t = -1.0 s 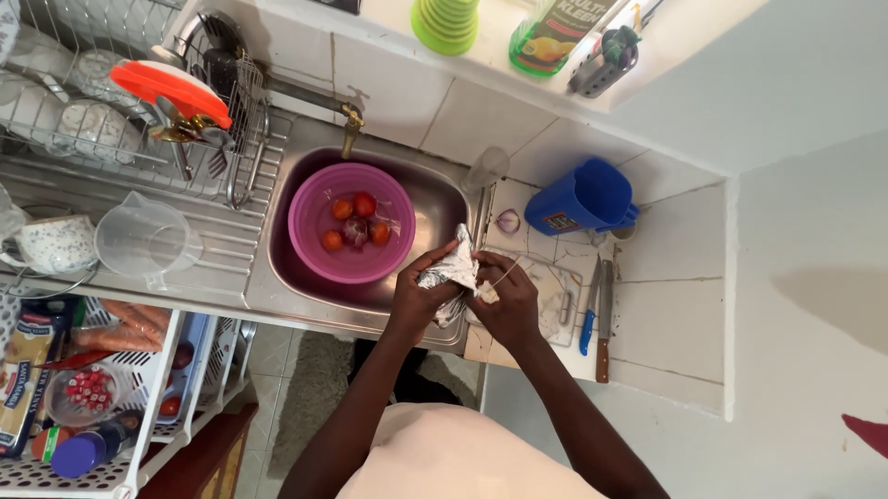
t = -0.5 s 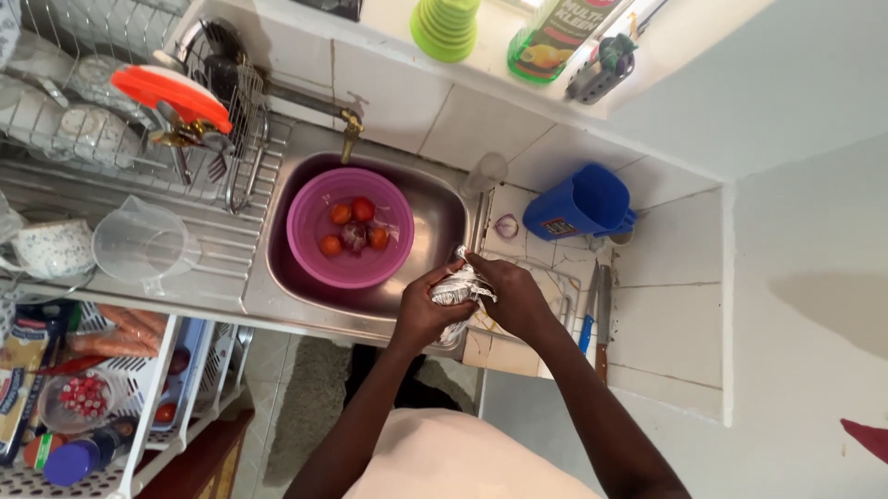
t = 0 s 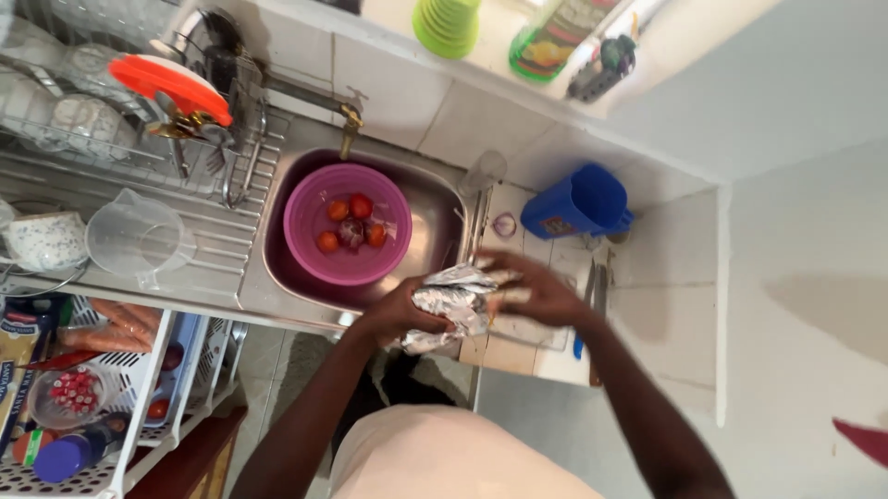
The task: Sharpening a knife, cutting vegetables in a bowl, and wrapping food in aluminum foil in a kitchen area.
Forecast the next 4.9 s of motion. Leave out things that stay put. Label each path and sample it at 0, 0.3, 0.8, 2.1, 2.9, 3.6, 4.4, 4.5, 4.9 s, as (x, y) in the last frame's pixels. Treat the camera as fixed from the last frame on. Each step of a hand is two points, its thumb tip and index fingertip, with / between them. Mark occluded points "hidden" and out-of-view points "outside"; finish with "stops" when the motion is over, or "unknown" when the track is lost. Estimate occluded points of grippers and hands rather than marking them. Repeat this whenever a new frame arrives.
aluminum foil sheet: (452, 305) (457, 299) (437, 266) (304, 411) outside outside outside outside outside
raw red meat pieces: hidden hidden hidden (331, 345) outside outside outside stops
left hand: (452, 337)/(457, 291) (440, 296)/(449, 272) (387, 245)/(411, 236) (225, 420)/(256, 400) outside outside outside outside outside
right hand: (489, 303)/(480, 262) (491, 261)/(489, 276) (486, 267)/(478, 265) (339, 355)/(334, 370) outside outside outside outside outside

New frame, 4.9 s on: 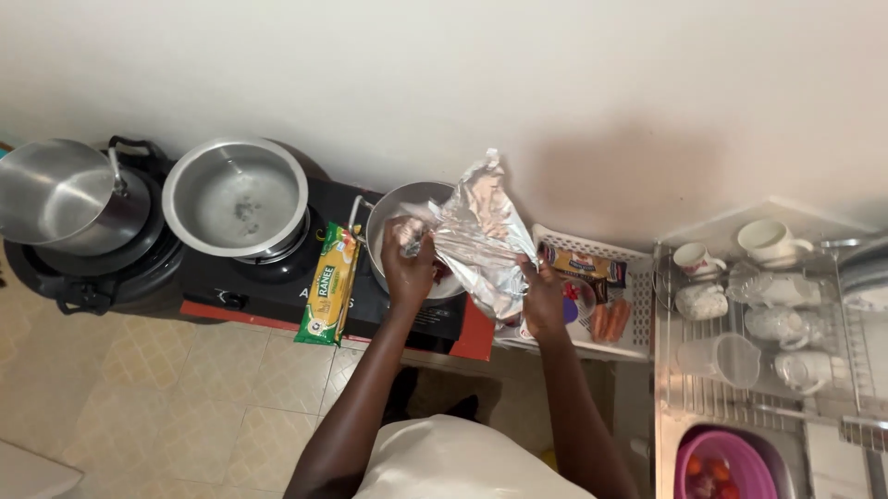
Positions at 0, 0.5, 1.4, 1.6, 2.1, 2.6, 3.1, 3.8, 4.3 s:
aluminum foil sheet: (481, 238) (535, 342) outside (645, 491) (620, 480) outside outside (81, 494) (123, 479)
left hand: (434, 234)/(425, 239) (497, 313)/(511, 283) (647, 471)/(649, 461) (653, 463)/(620, 441) (601, 459)/(595, 443) (364, 462)/(362, 453) outside/(214, 481) outside/(92, 464) (121, 467)/(121, 471)
right hand: (523, 253)/(523, 246) (565, 348)/(567, 336) outside outside (643, 490)/(641, 487) outside outside outside/(56, 464) outside

